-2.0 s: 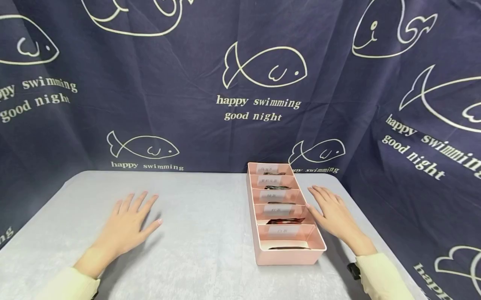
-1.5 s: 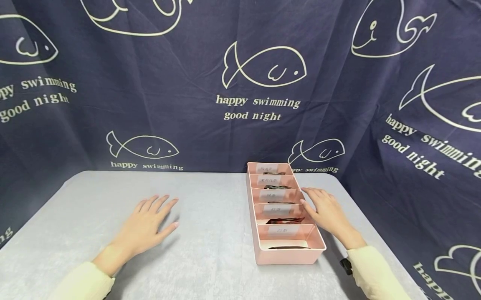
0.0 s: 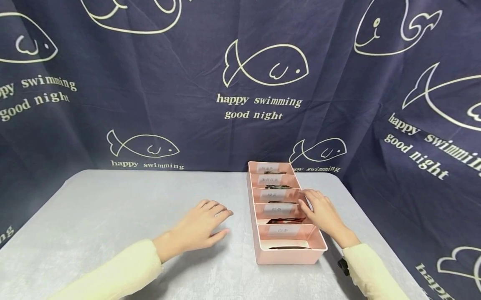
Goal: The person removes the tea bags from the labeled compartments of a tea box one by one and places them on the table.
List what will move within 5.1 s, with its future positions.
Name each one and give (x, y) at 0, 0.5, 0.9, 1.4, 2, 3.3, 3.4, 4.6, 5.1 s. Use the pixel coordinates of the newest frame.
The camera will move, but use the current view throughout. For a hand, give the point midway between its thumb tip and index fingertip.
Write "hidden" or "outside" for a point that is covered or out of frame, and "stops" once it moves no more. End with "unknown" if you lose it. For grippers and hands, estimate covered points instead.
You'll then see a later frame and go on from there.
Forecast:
white and black tea bag: (289, 247) (289, 247) (289, 247) (289, 247) (291, 247) (284, 237) (283, 234) (237, 180) (231, 184)
left hand: (234, 223) (259, 227) (274, 238) (281, 247) (284, 252) (279, 226) (278, 223) (234, 168) (229, 172)

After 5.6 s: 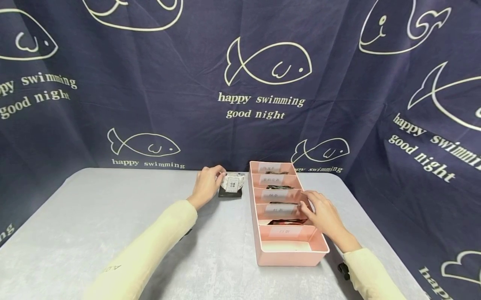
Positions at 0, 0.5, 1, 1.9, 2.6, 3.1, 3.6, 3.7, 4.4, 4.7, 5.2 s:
left hand: (229, 174) (228, 176) (228, 178) (233, 176) (251, 195) (269, 214) (276, 220) (278, 220) (280, 220) (277, 218) (278, 214)

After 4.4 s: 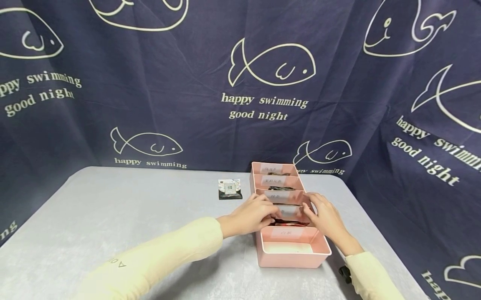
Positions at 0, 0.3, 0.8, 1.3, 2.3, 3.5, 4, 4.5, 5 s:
red and black tea bag: (289, 223) (287, 221) (286, 219) (285, 213) (235, 181) (205, 186) stops
left hand: (282, 221) (279, 219) (281, 215) (278, 205) (228, 176) (200, 179) (199, 176) (201, 176) (216, 183)

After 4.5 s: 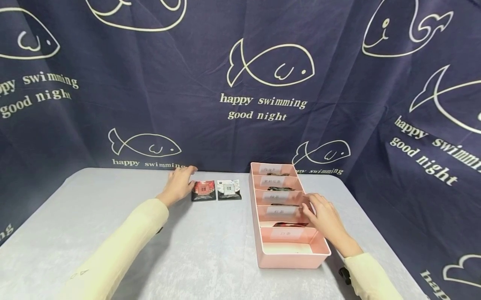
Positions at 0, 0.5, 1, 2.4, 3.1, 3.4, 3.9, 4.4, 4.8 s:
left hand: (199, 176) (215, 183) (240, 195) (284, 217) stops

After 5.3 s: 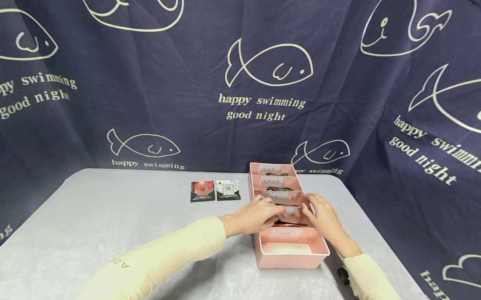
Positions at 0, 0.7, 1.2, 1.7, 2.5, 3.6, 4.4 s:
red and black tea bag: hidden (290, 224) (290, 224) (290, 224) (287, 215) (234, 192) (183, 190)
left hand: (286, 220) (288, 226) (287, 227) (288, 226) (283, 206) (230, 181) (178, 178)

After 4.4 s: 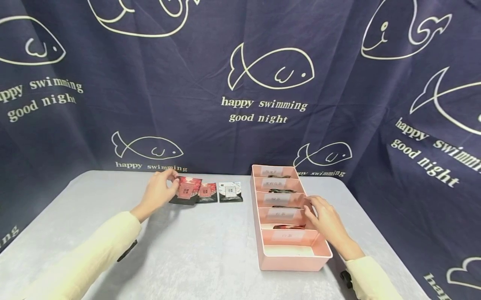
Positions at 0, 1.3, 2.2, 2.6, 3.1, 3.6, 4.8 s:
left hand: (181, 180) (168, 180) (196, 185) (219, 197) (248, 213) (269, 219) (280, 229)

